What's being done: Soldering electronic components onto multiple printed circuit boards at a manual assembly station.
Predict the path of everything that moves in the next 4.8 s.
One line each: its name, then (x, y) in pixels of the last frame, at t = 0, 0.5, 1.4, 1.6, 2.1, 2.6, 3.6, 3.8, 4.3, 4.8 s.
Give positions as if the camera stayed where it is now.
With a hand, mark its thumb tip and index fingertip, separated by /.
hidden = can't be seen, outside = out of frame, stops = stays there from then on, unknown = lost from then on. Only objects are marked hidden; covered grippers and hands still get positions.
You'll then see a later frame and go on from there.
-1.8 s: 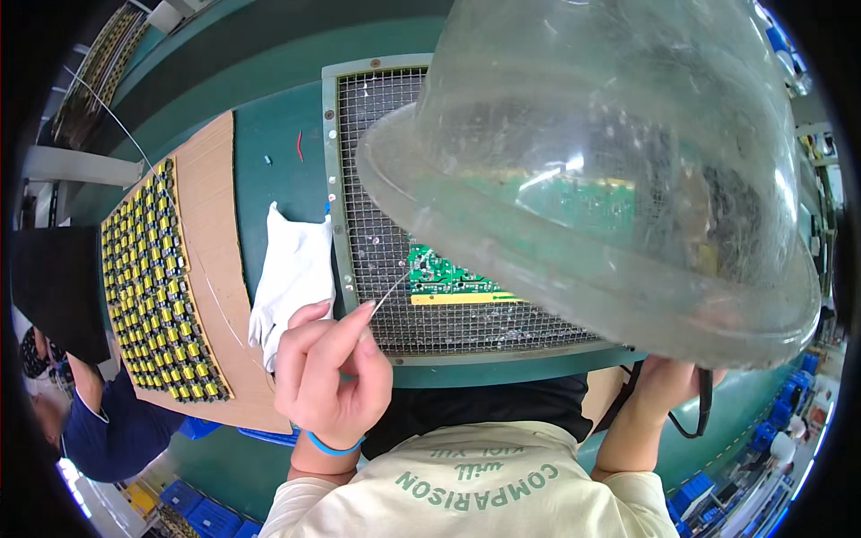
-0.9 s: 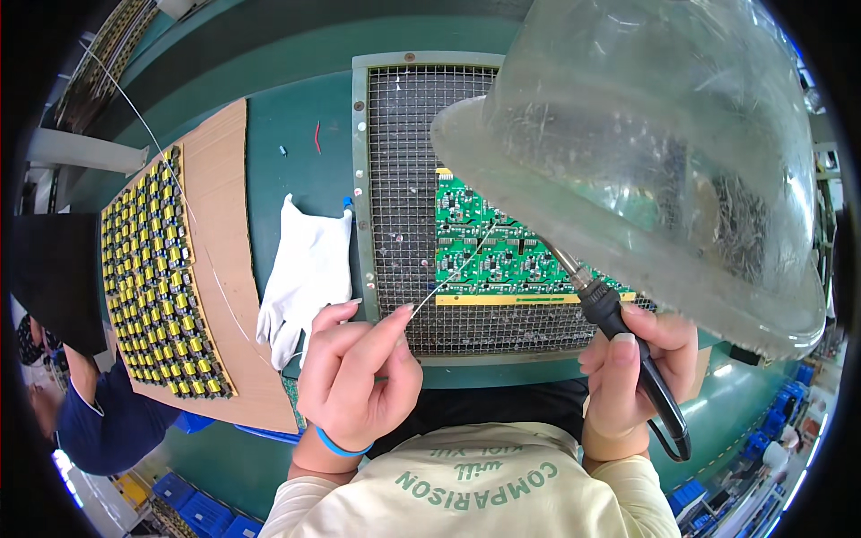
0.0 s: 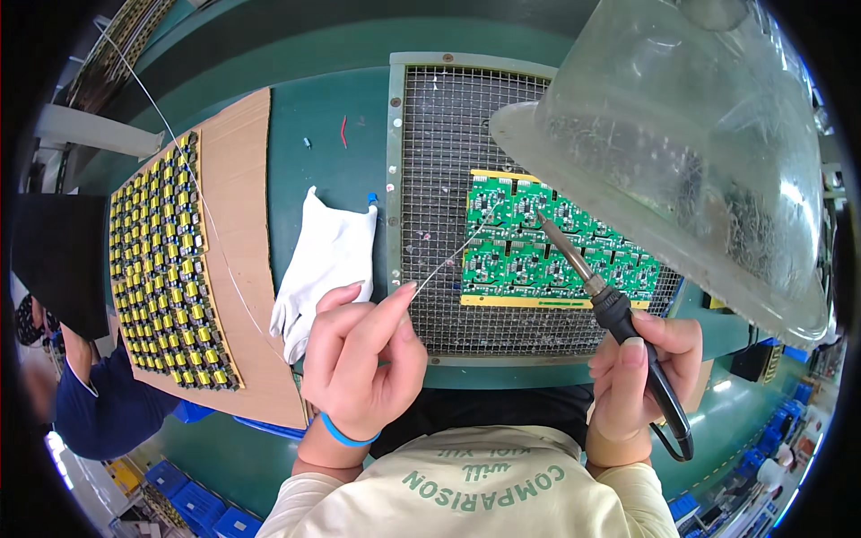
black-handled soldering iron: (613, 312) (587, 314) (564, 317) (560, 316) (583, 317) (579, 311) (591, 306) (584, 306) (597, 307) (607, 287)
long silver solder wire: (414, 295) (405, 314) (406, 310) (408, 310) (404, 311) (411, 307) (406, 306) (407, 304) (413, 309) (416, 308)
left hand: (392, 315)/(403, 284) (382, 340)/(389, 310) (382, 334)/(394, 305) (385, 333)/(395, 306) (383, 330)/(391, 306) (389, 328)/(399, 301) (384, 327)/(394, 300) (386, 325)/(396, 298) (390, 331)/(400, 300) (393, 332)/(404, 301)
right hand: (638, 342)/(643, 320) (612, 349)/(622, 322) (564, 343)/(583, 330) (562, 342)/(579, 329) (590, 347)/(611, 327) (580, 337)/(599, 325) (595, 340)/(612, 326) (591, 340)/(609, 323) (611, 337)/(625, 322) (660, 287)/(637, 286)

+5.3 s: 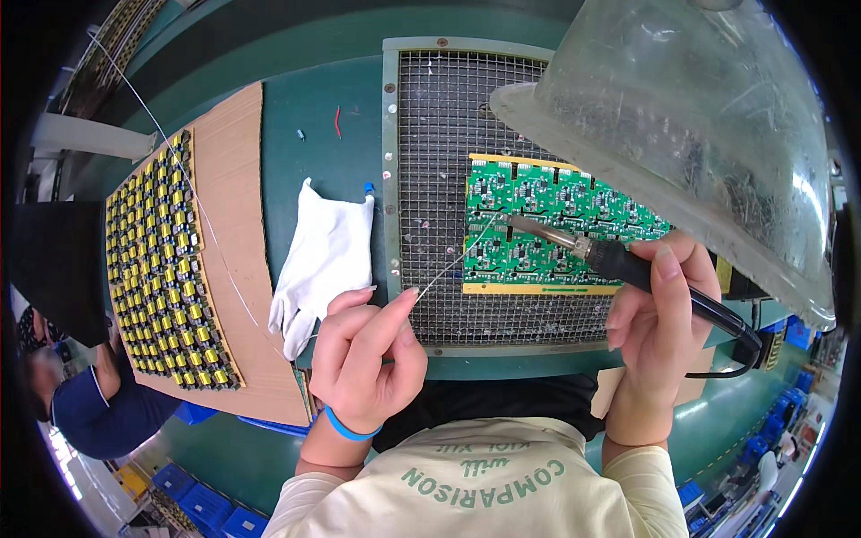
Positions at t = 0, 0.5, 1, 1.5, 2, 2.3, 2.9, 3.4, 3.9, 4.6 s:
black-handled soldering iron: (613, 261) (615, 262) (701, 275) (742, 282) (720, 278) (731, 289) (719, 282) (728, 293) (712, 295) (728, 273)
long silver solder wire: (418, 296) (419, 297) (397, 303) (399, 310) (423, 295) (490, 286) (573, 291) (589, 301) (598, 346) (558, 310)
left hand: (395, 322)/(405, 289) (394, 321)/(406, 290) (375, 329)/(382, 299) (379, 340)/(383, 311) (403, 334)/(408, 297) (456, 330)/(476, 293) (540, 326)/(570, 291) (552, 332)/(594, 303) (562, 355)/(602, 341) (536, 325)/(563, 310)
right hand: (674, 253)/(639, 254) (678, 254)/(647, 256) (742, 289)/(717, 263) (741, 305)/(743, 286) (724, 296)/(728, 280) (732, 313)/(738, 297) (720, 303)/(725, 288) (728, 318)/(733, 303) (692, 339)/(721, 306) (707, 307)/(732, 276)

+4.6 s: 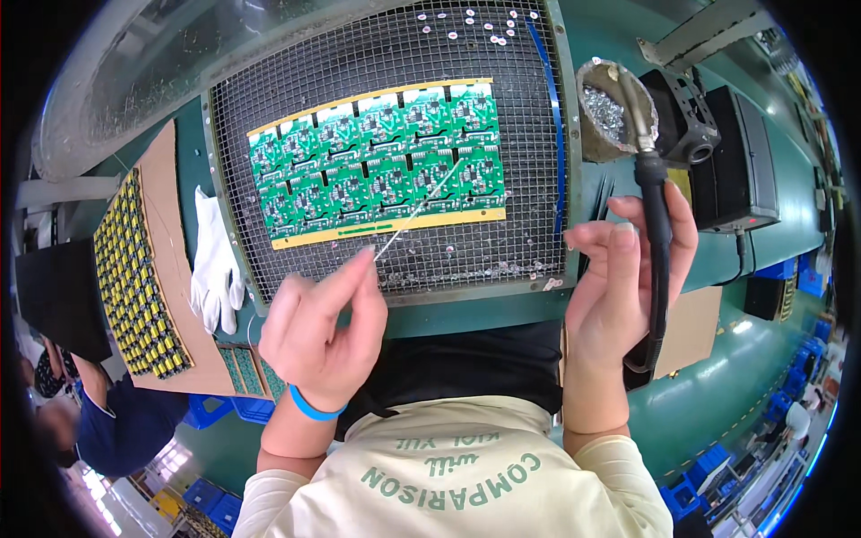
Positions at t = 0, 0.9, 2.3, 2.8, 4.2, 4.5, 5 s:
black-handled soldering iron: (651, 178) (600, 185) (603, 194) (604, 194) (515, 262) (516, 261) (552, 278)
long silver solder wire: (375, 257) (415, 253) (392, 265) (387, 260) hidden hidden (377, 259)
left hand: (364, 277)/(364, 254) (390, 273)/(397, 251) (372, 285)/(374, 270) (360, 277)/(361, 263) unknown
right hand: (621, 230)/(666, 185) (600, 232)/(622, 191) (613, 234)/(624, 196) (616, 235)/(626, 198) (521, 295)/(545, 274) (519, 296)/(548, 273) (557, 316)/(585, 288)

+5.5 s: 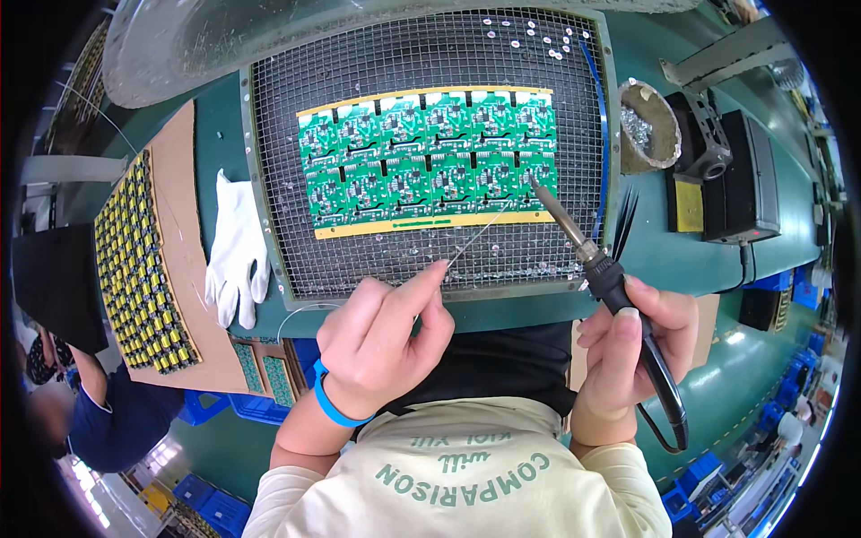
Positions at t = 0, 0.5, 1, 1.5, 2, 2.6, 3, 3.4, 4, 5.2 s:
black-handled soldering iron: (605, 280) (578, 286) (595, 284) (585, 277) (539, 258) (549, 267) (565, 281) (562, 281) (559, 280) (482, 262)
long silver solder wire: (448, 265) (417, 265) (370, 258) (391, 234) (397, 241) (380, 238) (404, 254) (392, 263) (354, 254) (368, 239)
left hand: (412, 293)/(432, 265) (391, 293)/(404, 263) (351, 287)/(357, 257) (364, 269)/(373, 238) (369, 272)/(379, 243) (357, 270)/(362, 240) (377, 282)/(389, 253) (368, 290)/(376, 264) (336, 282)/(337, 253) (347, 269)/(349, 241)
right hand: (612, 314)/(633, 291) (585, 314)/(606, 297) (602, 314)/(622, 295) (591, 306)/(613, 287) (546, 289)/(567, 263) (546, 309)/(577, 277) (565, 322)/(593, 291) (565, 323)/(593, 294) (569, 311)/(591, 288) (480, 304)/(510, 273)

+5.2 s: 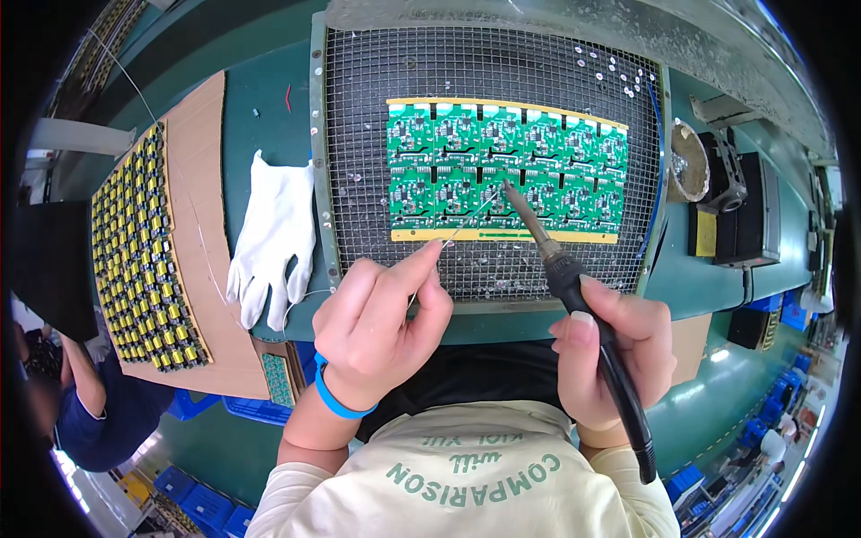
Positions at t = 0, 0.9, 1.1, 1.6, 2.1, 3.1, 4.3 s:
black-handled soldering iron: (565, 277) (598, 293) (600, 296) (601, 291) (589, 296) (565, 273) (563, 294)
long silver solder wire: (443, 245) (437, 247) (448, 262) (428, 265) (424, 265) (398, 244) (396, 246)
left hand: (412, 274)/(426, 245) (406, 275)/(419, 247) (415, 288)/(431, 263) (402, 290)/(414, 264) (394, 290)/(405, 264) (373, 274)/(381, 245) (378, 274)/(381, 243)
right hand: (562, 316)/(591, 288) (606, 335)/(627, 299) (620, 338)/(630, 301) (615, 322)/(631, 302) (599, 324)/(617, 306) (579, 305)/(597, 285) (581, 340)/(596, 305)

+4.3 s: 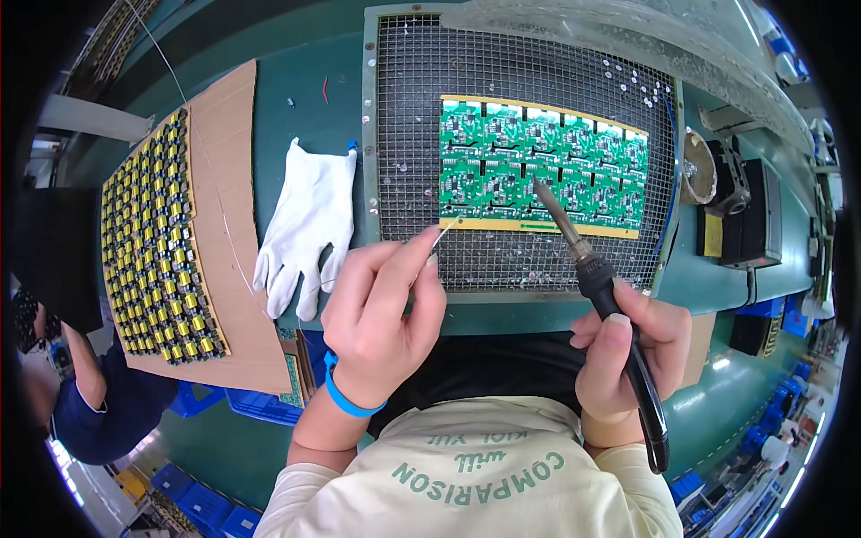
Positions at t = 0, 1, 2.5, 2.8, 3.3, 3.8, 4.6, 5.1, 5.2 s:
black-handled soldering iron: (596, 281) (587, 284) (526, 264) (546, 271) (564, 282) (585, 290) (652, 293) (684, 291) (687, 290)
long silver solder wire: (440, 235) (393, 257) (413, 241) (394, 243) (411, 269) (402, 268) (458, 272) (500, 267) (508, 265)
left hand: (419, 263)/(428, 231) (378, 277)/(383, 257) (394, 265)/(397, 242) (378, 268)/(379, 245) (395, 287)/(399, 266) (388, 286)/(390, 272) (440, 288)/(447, 278) (480, 281)/(492, 272) (489, 280)/(501, 271)
right hand: (614, 322)/(625, 291) (596, 316)/(614, 294) (524, 302)/(550, 277) (560, 308)/(576, 280) (570, 315)/(593, 288) (600, 317)/(610, 299) (674, 312)/(671, 299) (709, 309)/(701, 295) (712, 309)/(704, 296)

